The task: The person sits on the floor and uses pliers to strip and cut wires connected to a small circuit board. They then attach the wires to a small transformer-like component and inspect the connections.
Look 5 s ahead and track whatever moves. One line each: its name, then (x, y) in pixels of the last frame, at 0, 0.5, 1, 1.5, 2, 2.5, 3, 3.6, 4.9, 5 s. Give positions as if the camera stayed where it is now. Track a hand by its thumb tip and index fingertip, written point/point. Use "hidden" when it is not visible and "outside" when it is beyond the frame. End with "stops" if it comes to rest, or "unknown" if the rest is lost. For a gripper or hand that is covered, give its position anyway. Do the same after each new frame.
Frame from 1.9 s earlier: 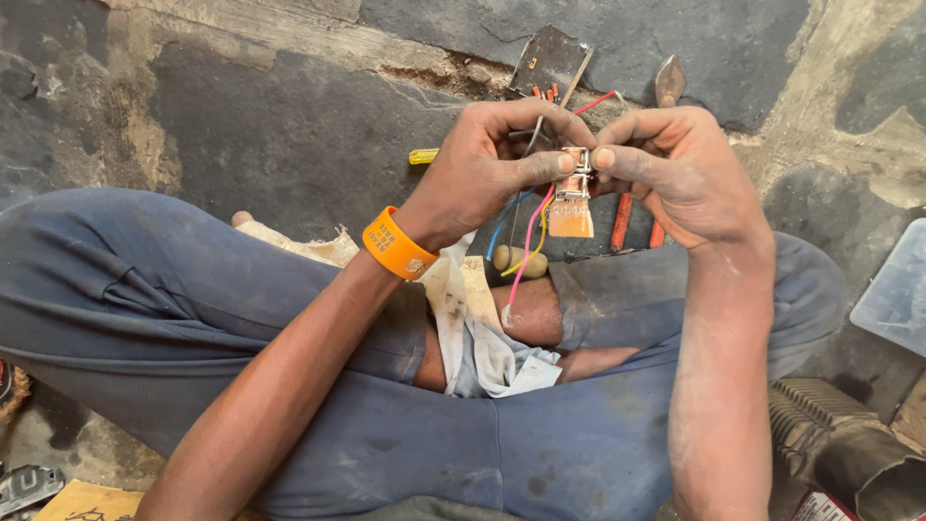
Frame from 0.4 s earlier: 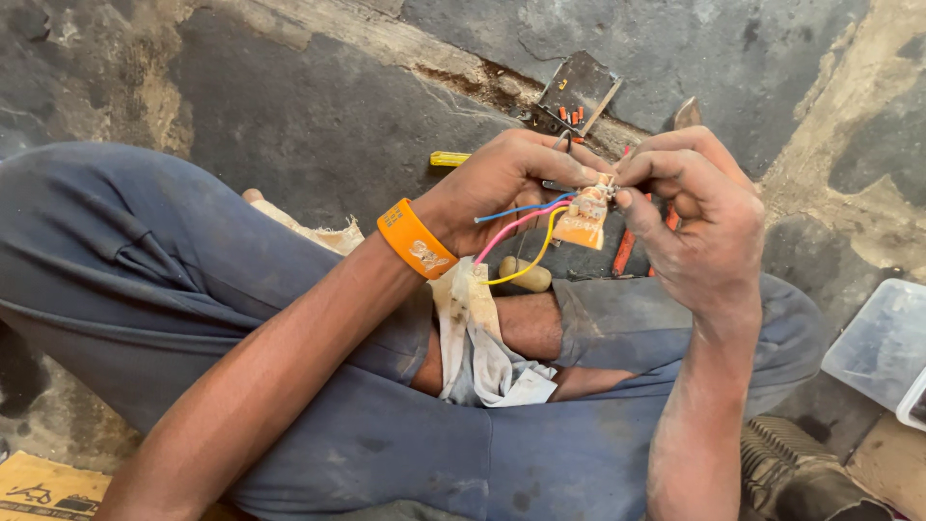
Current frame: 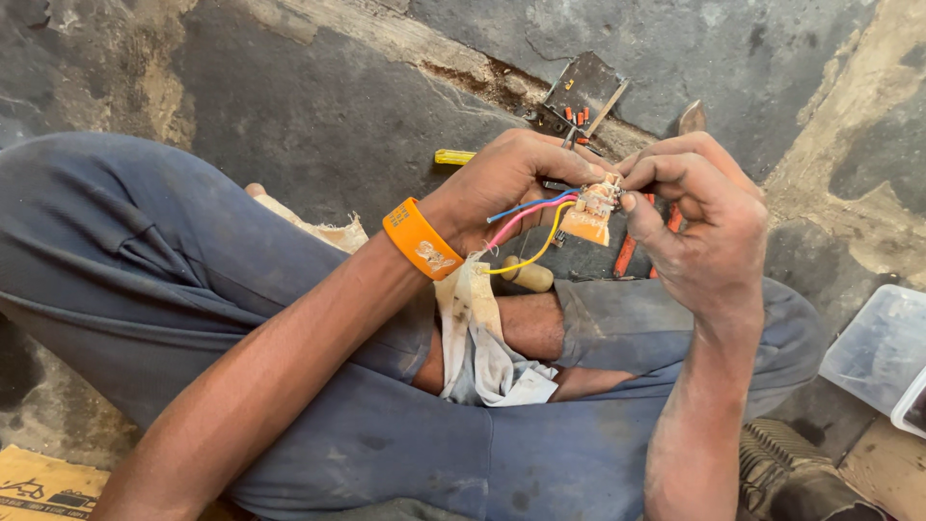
small circuit board with colored wires: (592, 211) (590, 207) (588, 194) (602, 209) (632, 207) (622, 209) (586, 203) (584, 187) (595, 205) (596, 205)
left hand: (591, 169)/(616, 178) (585, 166)/(604, 179) (572, 157)/(598, 163) (603, 152)/(631, 163) (610, 170)/(637, 154) (616, 217)/(632, 176) (598, 206)/(612, 167) (600, 162)/(618, 149) (604, 210)/(609, 178) (604, 209)/(610, 175)
right hand: (623, 194)/(630, 178) (616, 192)/(626, 186) (609, 186)/(612, 175) (631, 197)/(641, 186) (640, 202)/(652, 179) (657, 194)/(641, 189) (611, 190)/(606, 182) (624, 164)/(605, 167) (620, 187)/(617, 172) (619, 187)/(617, 171)

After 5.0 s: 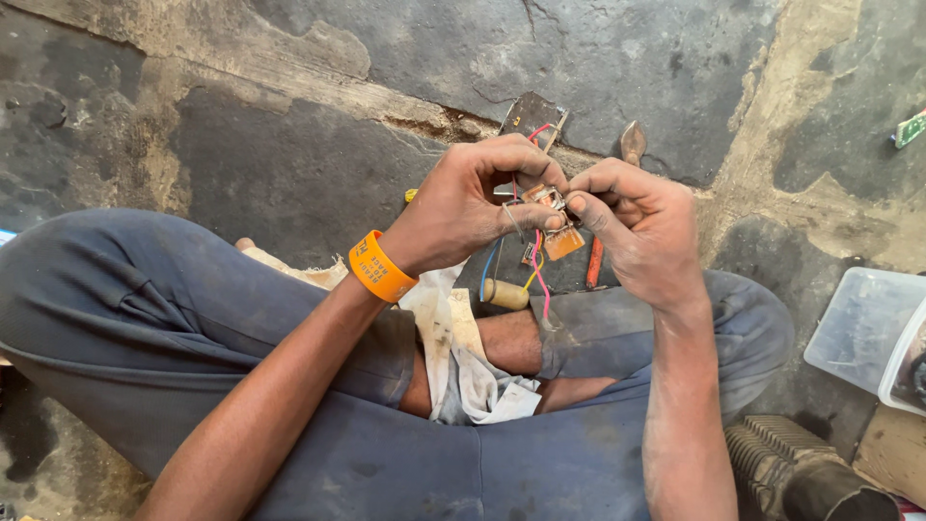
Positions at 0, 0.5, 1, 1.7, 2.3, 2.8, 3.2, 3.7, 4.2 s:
small circuit board with colored wires: (554, 223) (550, 227) (544, 241) (562, 203) (547, 163) (555, 172) (556, 180) stops
left hand: (558, 225)/(560, 195) (554, 217)/(570, 186) (541, 205)/(558, 196) (526, 194)/(546, 150) (542, 174)/(548, 183) (547, 184)/(562, 167) (546, 191)/(563, 183) (547, 192)/(559, 185) (551, 200)/(550, 186)
right hand: (575, 204)/(571, 191) (581, 200)/(576, 183) (566, 213)/(567, 196) (568, 178)/(566, 164) (587, 177)/(580, 163) (587, 187)/(585, 170) stops

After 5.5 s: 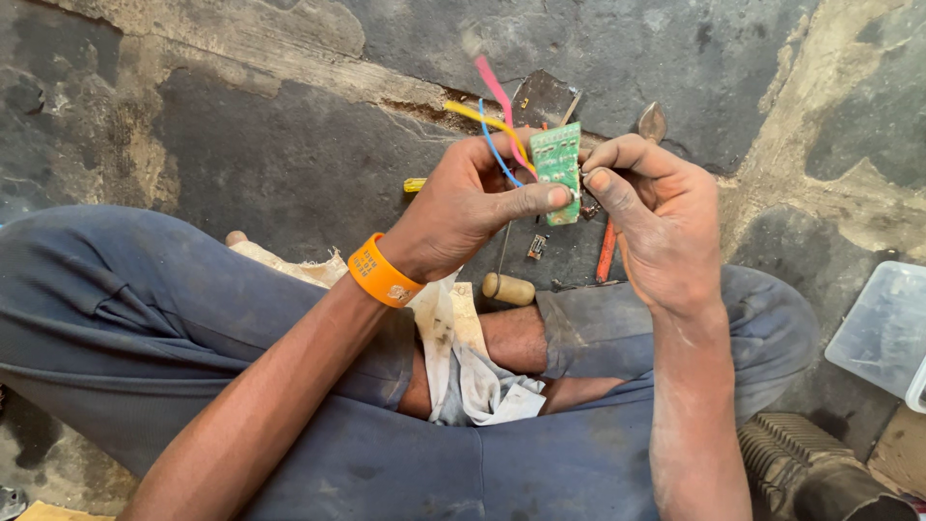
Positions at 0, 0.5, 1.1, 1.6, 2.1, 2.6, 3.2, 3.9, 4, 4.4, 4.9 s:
small circuit board with colored wires: (558, 172) (557, 189) (549, 215) (549, 222) (552, 225) (571, 217) (567, 196) (558, 199) (555, 200) (556, 172) (566, 185)
left hand: (560, 199)/(580, 148) (572, 228)/(583, 170) (561, 261)/(564, 214) (555, 269)/(567, 219) (541, 235)/(573, 224) (549, 210)/(596, 183) (552, 190)/(591, 167) (543, 190)/(580, 170) (541, 188)/(577, 168) (539, 178)/(573, 125) (557, 208)/(587, 138)
right hand: (593, 175)/(587, 165) (598, 188)/(591, 176) (589, 222)/(585, 203) (594, 222)/(589, 208) (579, 238)/(591, 213) (581, 234)/(608, 213) (578, 212)/(597, 194) (575, 219)/(584, 200) (573, 217)/(579, 198) (577, 194)/(582, 171) (593, 197)/(581, 182)

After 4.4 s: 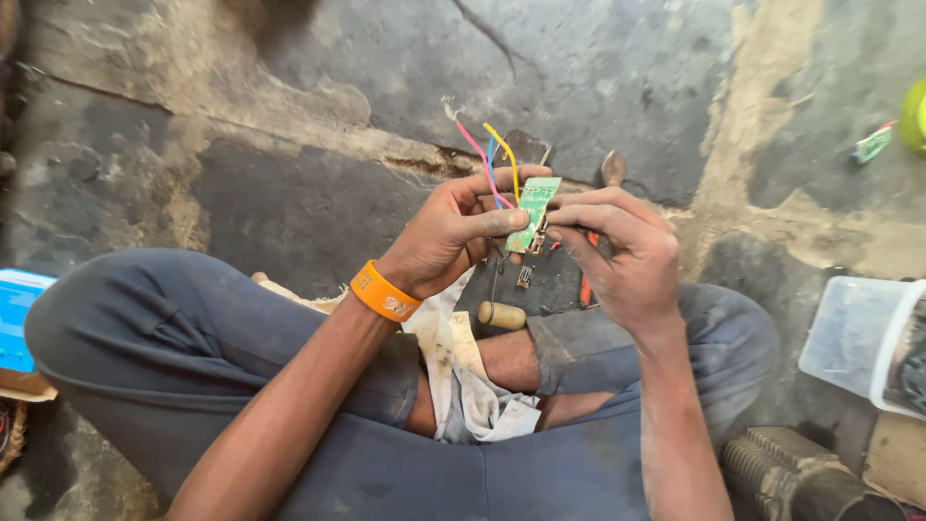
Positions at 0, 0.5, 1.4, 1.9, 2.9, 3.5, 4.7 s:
small circuit board with colored wires: (532, 214) (543, 225) (554, 219) (535, 211) (485, 161) (410, 110) (428, 144)
left hand: (518, 219)/(544, 175) (535, 243)/(556, 185) (523, 184)/(521, 211) (545, 213)/(529, 198) (473, 149)/(488, 132) (415, 98)/(403, 83) (428, 118)/(424, 110)
right hand: (552, 232)/(553, 212) (569, 235)/(557, 223) (561, 229)/(553, 210) (551, 230)/(540, 211) (692, 201)/(687, 189) (632, 218)/(640, 198) (606, 250)/(654, 186)

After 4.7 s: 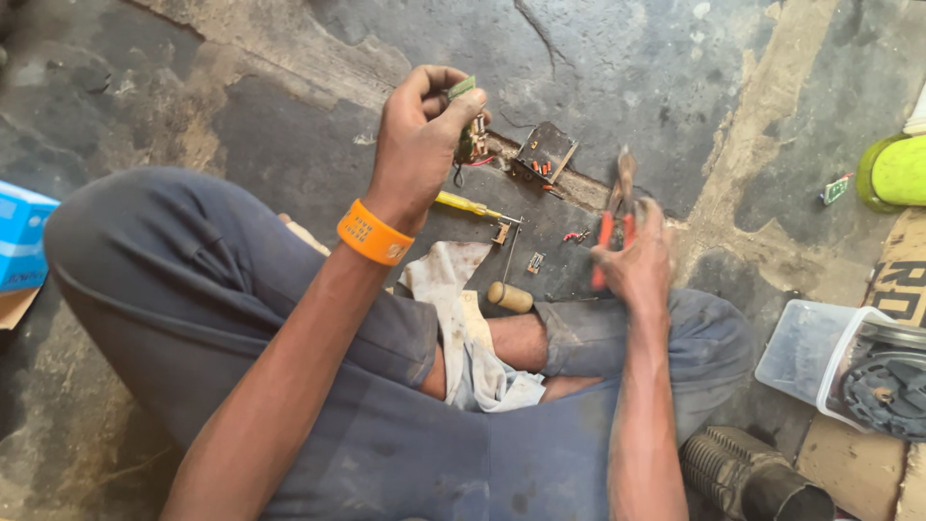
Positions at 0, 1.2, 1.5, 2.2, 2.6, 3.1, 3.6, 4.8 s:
small circuit board with colored wires: (469, 120) (497, 136) (508, 153) (501, 151) (497, 152) (500, 156) (528, 216) (501, 212)
red-handled pliers: (618, 214) (638, 191) stops
left hand: (477, 95)/(470, 87) (509, 120)/(499, 111) (518, 133)/(513, 133) (511, 125)/(506, 129) (499, 111)/(496, 116) (503, 116)/(502, 122) (543, 175)/(557, 201) (510, 169)/(525, 189)
right hand: (597, 254)/(648, 201) (562, 284)/(585, 283) (580, 243)/(587, 245) (636, 221)/(638, 212) (622, 224)/(623, 213) (600, 207)/(603, 198) (543, 183)/(542, 163) (549, 179)/(550, 168)

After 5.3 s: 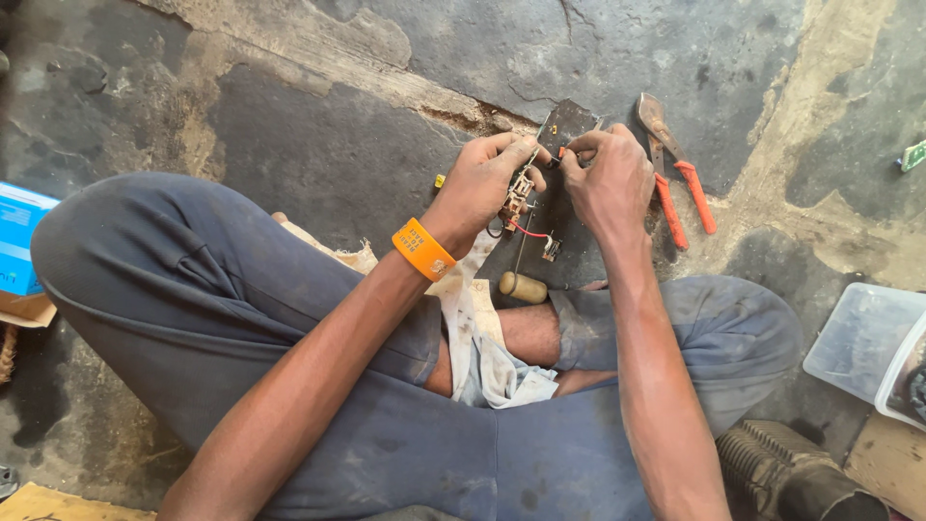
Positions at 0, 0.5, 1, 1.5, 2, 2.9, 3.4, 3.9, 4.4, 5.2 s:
small circuit board with colored wires: (519, 188) (524, 189) (524, 180) (542, 167) (556, 160) (571, 163) (570, 166) (570, 165) (561, 173) (566, 174)
left hand: (529, 141)/(546, 162) (532, 144)/(549, 162) (532, 134)/(548, 155) (550, 129)/(561, 144) (561, 149)/(581, 133) (570, 201)/(605, 140) (573, 187)/(605, 134) (569, 196)/(605, 134) (547, 183)/(606, 135) (552, 189)/(609, 139)
right hand: (566, 154)/(572, 149) (565, 157)/(573, 152) (587, 128)/(584, 126) (582, 193)/(581, 177) (574, 190)/(574, 173) (590, 197)/(593, 181) (592, 197)/(589, 180) (593, 197)/(589, 183) (607, 207)/(605, 194) (586, 218)/(567, 205)

